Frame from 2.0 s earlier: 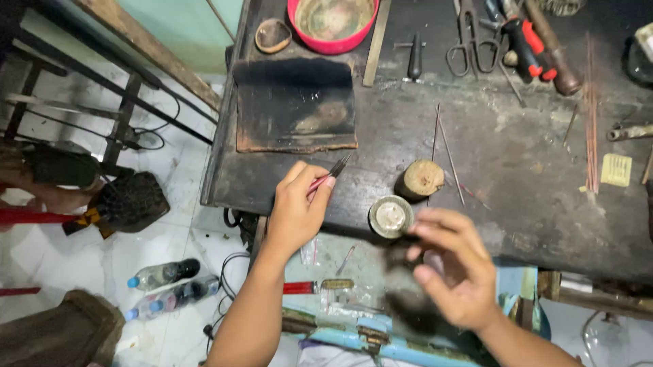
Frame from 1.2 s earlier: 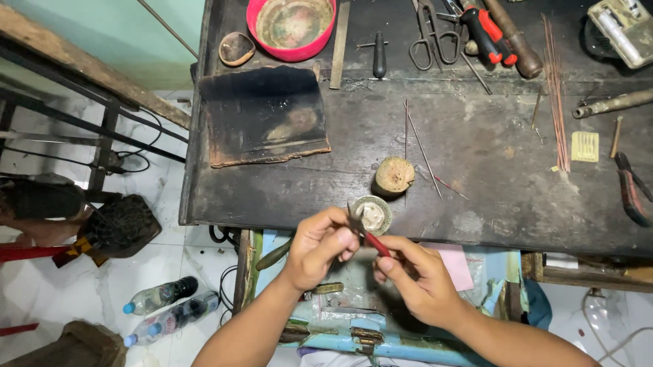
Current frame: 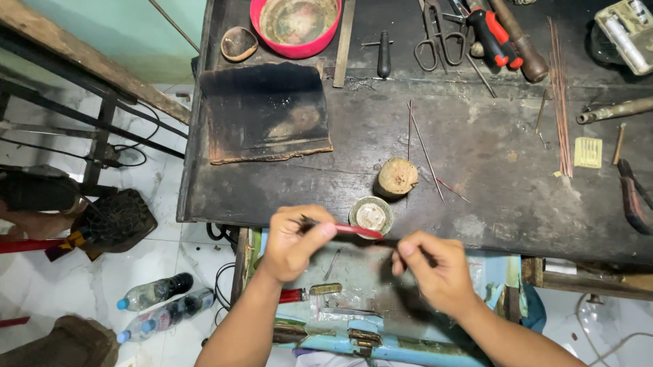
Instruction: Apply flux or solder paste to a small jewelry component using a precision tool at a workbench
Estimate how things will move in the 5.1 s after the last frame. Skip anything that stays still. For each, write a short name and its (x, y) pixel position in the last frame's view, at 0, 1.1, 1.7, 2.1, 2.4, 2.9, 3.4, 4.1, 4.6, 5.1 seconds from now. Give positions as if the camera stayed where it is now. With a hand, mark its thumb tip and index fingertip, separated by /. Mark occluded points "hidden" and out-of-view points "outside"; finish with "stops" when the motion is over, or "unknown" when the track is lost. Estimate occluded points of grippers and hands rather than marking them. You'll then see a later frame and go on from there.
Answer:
red-handled tweezers: (340, 227) (346, 221) (345, 218) (351, 220) (346, 222) (349, 221) (349, 212) (346, 217) (355, 221) (343, 216)
left hand: (333, 226)/(335, 236) (345, 217)/(344, 229) (346, 214)/(343, 228) (351, 213)/(346, 228) (347, 214)/(342, 230) (348, 215)/(345, 229) (348, 213)/(349, 227) (346, 216)/(345, 229) (355, 219)/(354, 231) (345, 211)/(342, 225)
right hand: (401, 245)/(397, 263) (368, 238)/(389, 200) stops

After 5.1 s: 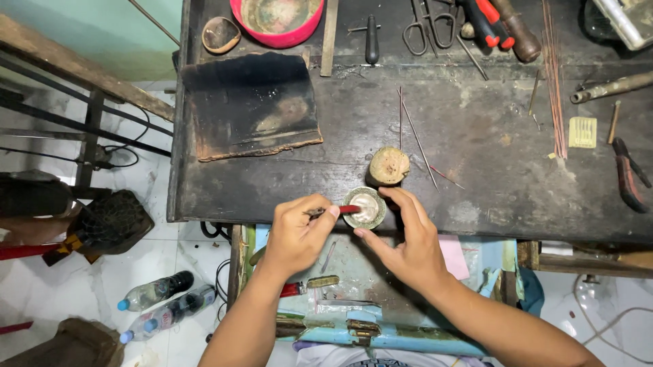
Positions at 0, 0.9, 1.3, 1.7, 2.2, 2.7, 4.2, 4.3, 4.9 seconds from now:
red-handled tweezers: (335, 210) (340, 220) (334, 213) (337, 214) (342, 216) (343, 215) (355, 230) (355, 228) (360, 229)
small round cup of white paste: (363, 207) (363, 209) (363, 208) (363, 208) (364, 208) (364, 208) (372, 219) (374, 219) (380, 216)
left hand: (336, 205)/(334, 219) (342, 212)/(350, 213) (336, 212)/(344, 214) (339, 212)/(346, 213) (347, 212)/(354, 213) (344, 210)/(353, 210) (355, 226)/(365, 224) stops

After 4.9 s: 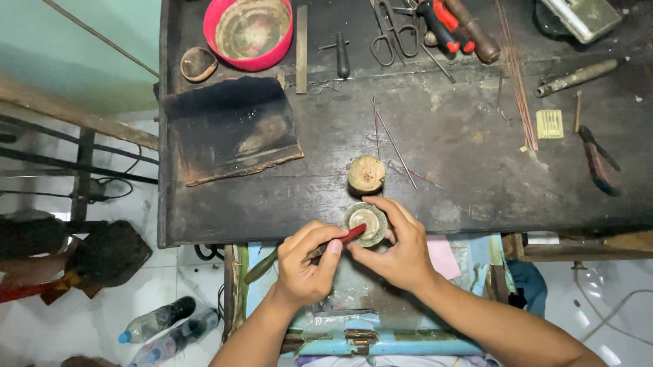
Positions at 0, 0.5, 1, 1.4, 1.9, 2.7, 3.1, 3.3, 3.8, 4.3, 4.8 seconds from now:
left hand: (336, 240)/(345, 234) (346, 241)/(354, 231) (347, 244)/(356, 234) (345, 244)/(352, 235) (350, 244)/(353, 231) (347, 242)/(350, 235) (348, 241)/(350, 236) stops

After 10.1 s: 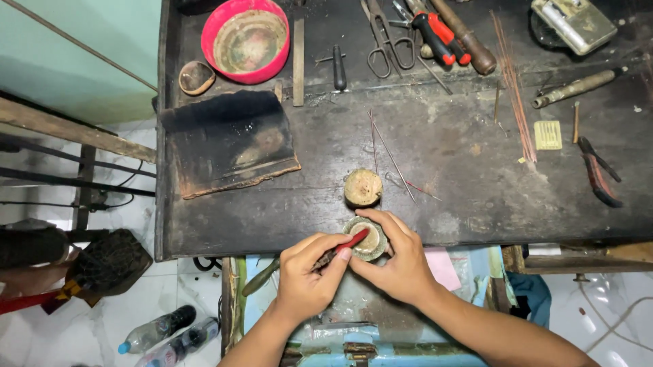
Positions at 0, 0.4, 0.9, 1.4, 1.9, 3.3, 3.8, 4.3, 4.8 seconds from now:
left hand: (347, 251)/(351, 240) (348, 248)/(352, 237) (348, 250)/(354, 240) (348, 256)/(354, 250) (349, 253)/(357, 244) (336, 245)/(341, 237) (339, 253)/(347, 251) (330, 243)/(337, 243) (338, 243)/(343, 235)

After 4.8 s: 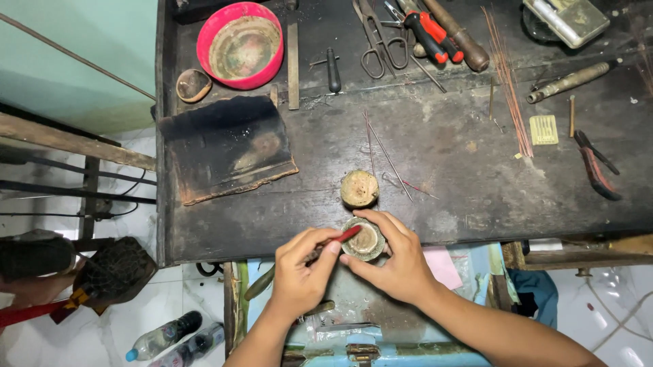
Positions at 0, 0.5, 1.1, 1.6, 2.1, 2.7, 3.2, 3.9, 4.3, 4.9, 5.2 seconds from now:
red-handled tweezers: (337, 241) (345, 253) (335, 242) (340, 257) (331, 248) (339, 256) (340, 252) (334, 246) (329, 246) (333, 253) (334, 253)
left hand: (336, 244)/(341, 236) (345, 255)/(354, 247) (333, 246)/(338, 238) (338, 255)/(347, 253) (327, 249)/(333, 246) (340, 256)/(347, 252) (340, 253)/(347, 248) (329, 248)/(335, 244) (328, 249)/(335, 246) (333, 252)/(339, 251) (336, 251)/(341, 250)

